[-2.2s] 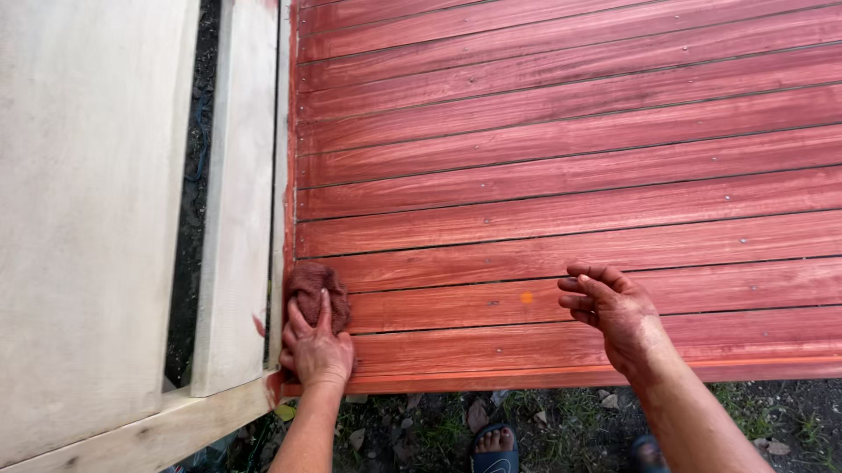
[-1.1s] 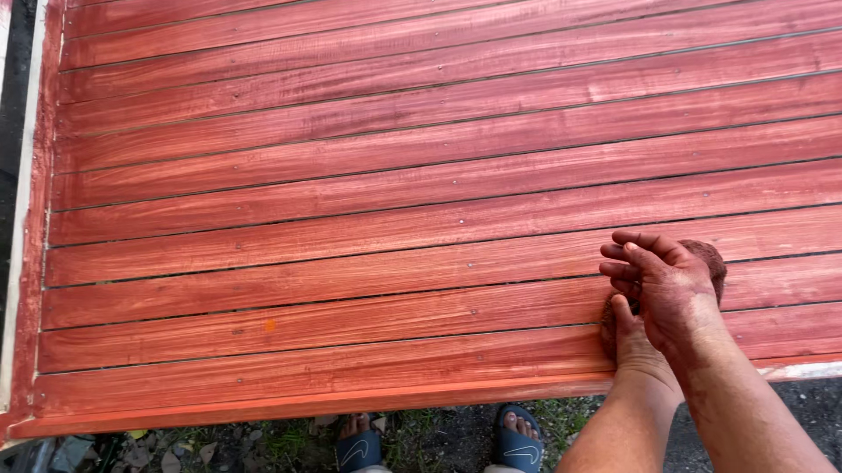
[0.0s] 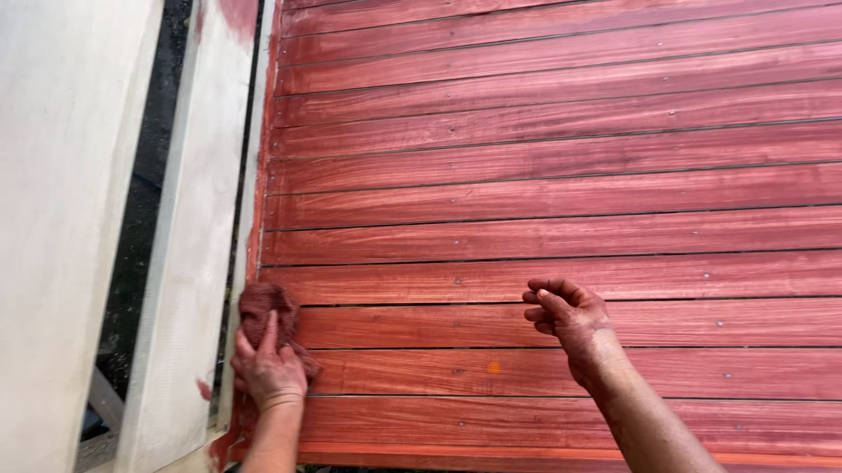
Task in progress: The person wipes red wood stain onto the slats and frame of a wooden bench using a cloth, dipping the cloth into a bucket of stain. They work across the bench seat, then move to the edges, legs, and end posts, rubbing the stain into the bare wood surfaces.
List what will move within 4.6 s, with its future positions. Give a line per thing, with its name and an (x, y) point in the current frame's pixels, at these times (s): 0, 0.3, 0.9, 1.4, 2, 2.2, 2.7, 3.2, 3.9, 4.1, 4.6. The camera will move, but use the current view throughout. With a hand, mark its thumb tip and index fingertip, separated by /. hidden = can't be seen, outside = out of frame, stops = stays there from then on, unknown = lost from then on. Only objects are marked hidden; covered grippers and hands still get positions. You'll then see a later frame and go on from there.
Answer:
red-stained cloth: (268, 322) (296, 306) (682, 289) outside (516, 288) (386, 295) (268, 284) (379, 252) (841, 236) outside (744, 262)
left hand: (287, 347)/(274, 311) (328, 323)/(307, 295) (717, 317)/(691, 277) outside (518, 338)/(522, 288) (396, 337)/(395, 292) (286, 301)/(267, 269) (415, 279)/(391, 244) outside outside (771, 331)/(752, 265)
right hand: (543, 292)/(533, 286) (601, 290)/(587, 283) outside/(820, 289) outside (691, 297)/(675, 289) (622, 289)/(607, 285) (584, 283)/(572, 277) (680, 274)/(665, 268) outside outside outside

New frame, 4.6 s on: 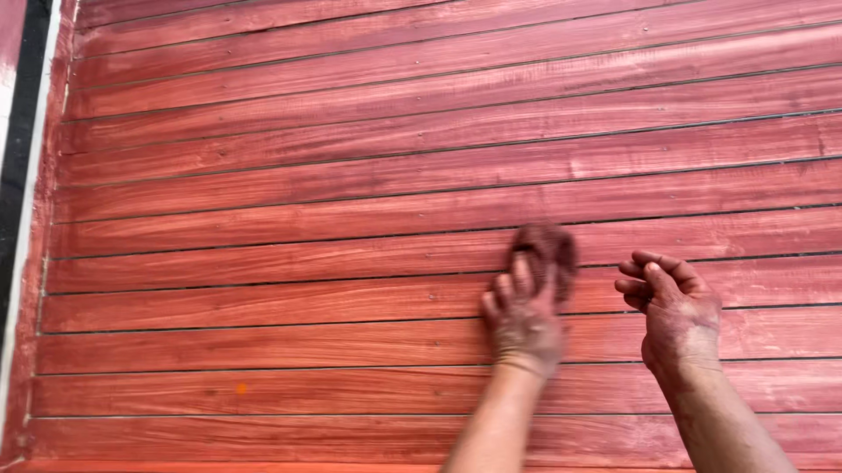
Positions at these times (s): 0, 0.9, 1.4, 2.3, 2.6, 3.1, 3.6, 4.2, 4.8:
red-stained cloth: (542, 260) (88, 296) (91, 293) (430, 248) (614, 233) (827, 223) outside outside outside
left hand: (559, 326)/(547, 263) (107, 323)/(98, 293) (120, 313)/(99, 281) (456, 281)/(440, 243) (641, 266)/(624, 224) outside outside outside outside
right hand: (653, 265)/(642, 259) (456, 252)/(450, 244) (325, 244)/(330, 218) (745, 249)/(692, 214) outside outside outside outside outside

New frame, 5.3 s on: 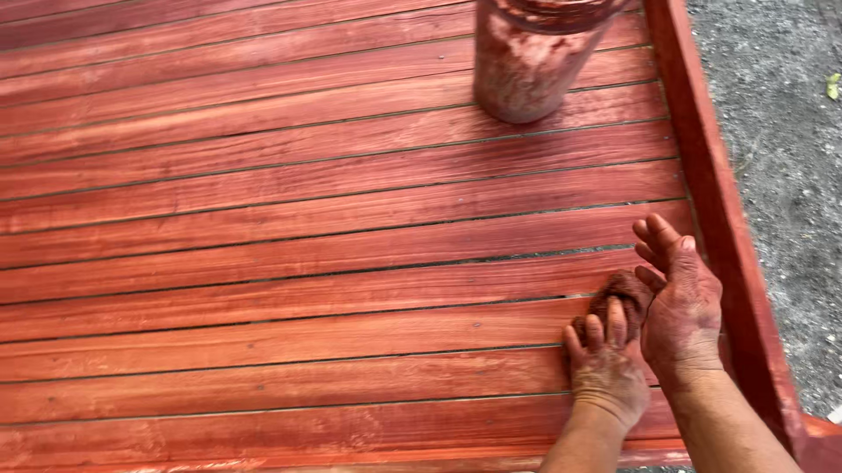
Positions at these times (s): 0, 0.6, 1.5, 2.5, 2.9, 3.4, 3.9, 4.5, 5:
red-stained cloth: (618, 305) (362, 318) (50, 350) (458, 106) (511, 75) (443, 100) (296, 319) (353, 288) (419, 232)
plastic stain bucket: (537, 50) (537, 50) hidden outside (595, 13) (533, 66) (359, 295) (360, 267) (411, 238)
left hand: (640, 356)/(630, 302) (371, 364)/(368, 324) (75, 369)/(52, 340) (467, 126)/(450, 65) (525, 101)/(506, 38) (439, 122)/(431, 57) (291, 246)/(318, 228) (303, 230)/(301, 211) (396, 206)/(394, 184)
right hand: (689, 239)/(654, 220) (391, 264)/(388, 246) (260, 260)/(270, 244) (630, 41)/(583, 112) (581, 42)/(565, 57) (547, 118)/(524, 124) (428, 314)/(406, 332) (423, 293)/(403, 303) (464, 270)/(450, 287)

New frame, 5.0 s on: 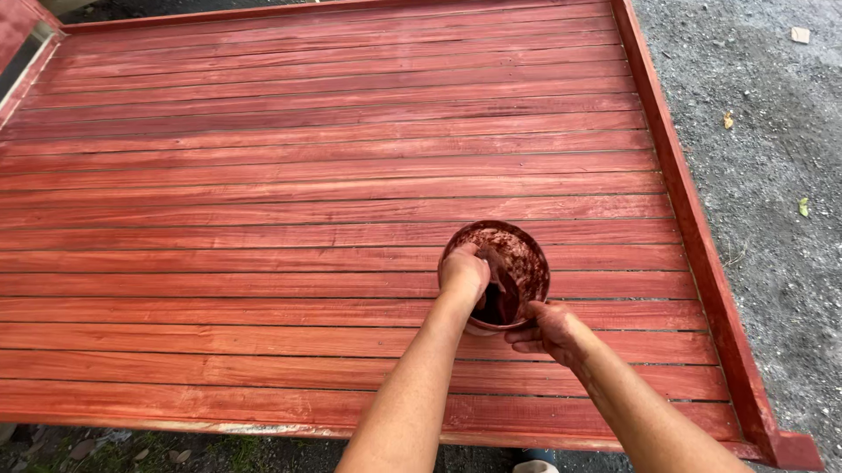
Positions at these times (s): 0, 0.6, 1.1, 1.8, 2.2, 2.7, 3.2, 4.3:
red-stained cloth: (495, 276) (501, 259) (499, 253) (491, 262) (491, 251) (484, 275) (479, 291) (478, 265)
left hand: (482, 257)/(478, 243) (484, 232)/(481, 212) (476, 234)/(462, 203) (480, 246)/(478, 228) (506, 241)/(491, 207) (473, 270)/(463, 259) (481, 312)/(485, 280) (466, 242)/(474, 233)
right hand: (526, 304)/(514, 317) (535, 274)/(523, 256) (522, 273)/(503, 252) (507, 253)/(490, 263) (509, 245)/(488, 259) (494, 252)/(497, 248) (488, 283)/(490, 277) (475, 311)/(479, 233)

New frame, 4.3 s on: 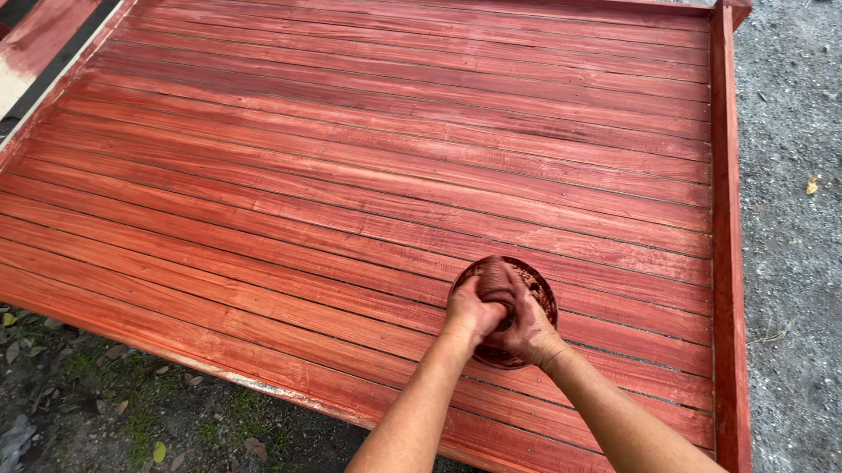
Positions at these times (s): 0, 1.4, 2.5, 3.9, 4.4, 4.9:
red-stained cloth: (496, 294) (509, 316) (527, 276) (534, 276) (522, 269) (516, 270)
left hand: (490, 269)/(500, 261) (493, 328)/(491, 309) (489, 286)/(492, 286) (511, 307)/(496, 274) (527, 320)/(488, 274) (500, 293)/(511, 285)
right hand: (481, 340)/(504, 264) (497, 325)/(495, 307) (508, 284)/(516, 263) (514, 286)/(514, 284) (498, 278)/(503, 276) (500, 287)/(503, 282)

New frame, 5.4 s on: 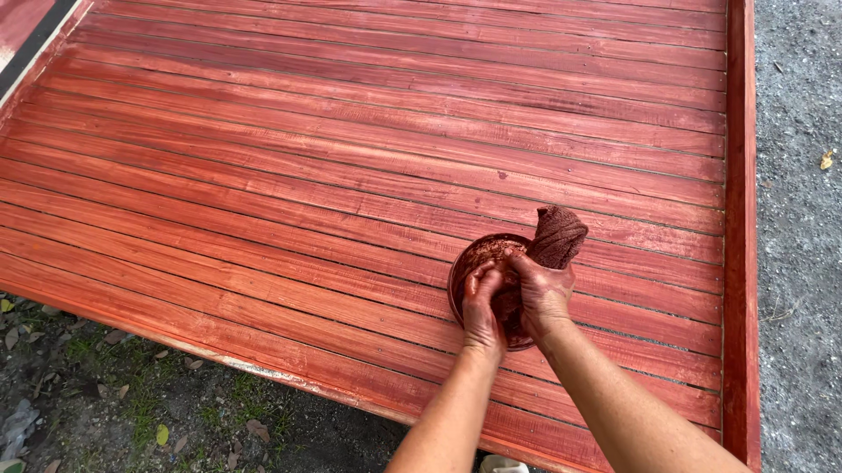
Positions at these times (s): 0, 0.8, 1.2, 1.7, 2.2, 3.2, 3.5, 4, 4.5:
red-stained cloth: (551, 247) (503, 257) (504, 258) (510, 259) (540, 264) (527, 323) (464, 381) (474, 419) (558, 463)
left hand: (497, 277)/(492, 265) (489, 275)/(509, 269) (492, 277)/(511, 279) (498, 274)/(509, 273) (499, 271)/(496, 264) (490, 354)/(488, 313) (469, 408)/(466, 341) (493, 392)/(475, 370) (560, 466)/(552, 419)
right hand: (510, 249)/(525, 246) (488, 276)/(493, 249) (485, 281)/(492, 251) (495, 281)/(498, 252) (515, 273)/(524, 261) (526, 337)/(527, 307) (468, 387)/(462, 360) (484, 465)/(498, 414) outside

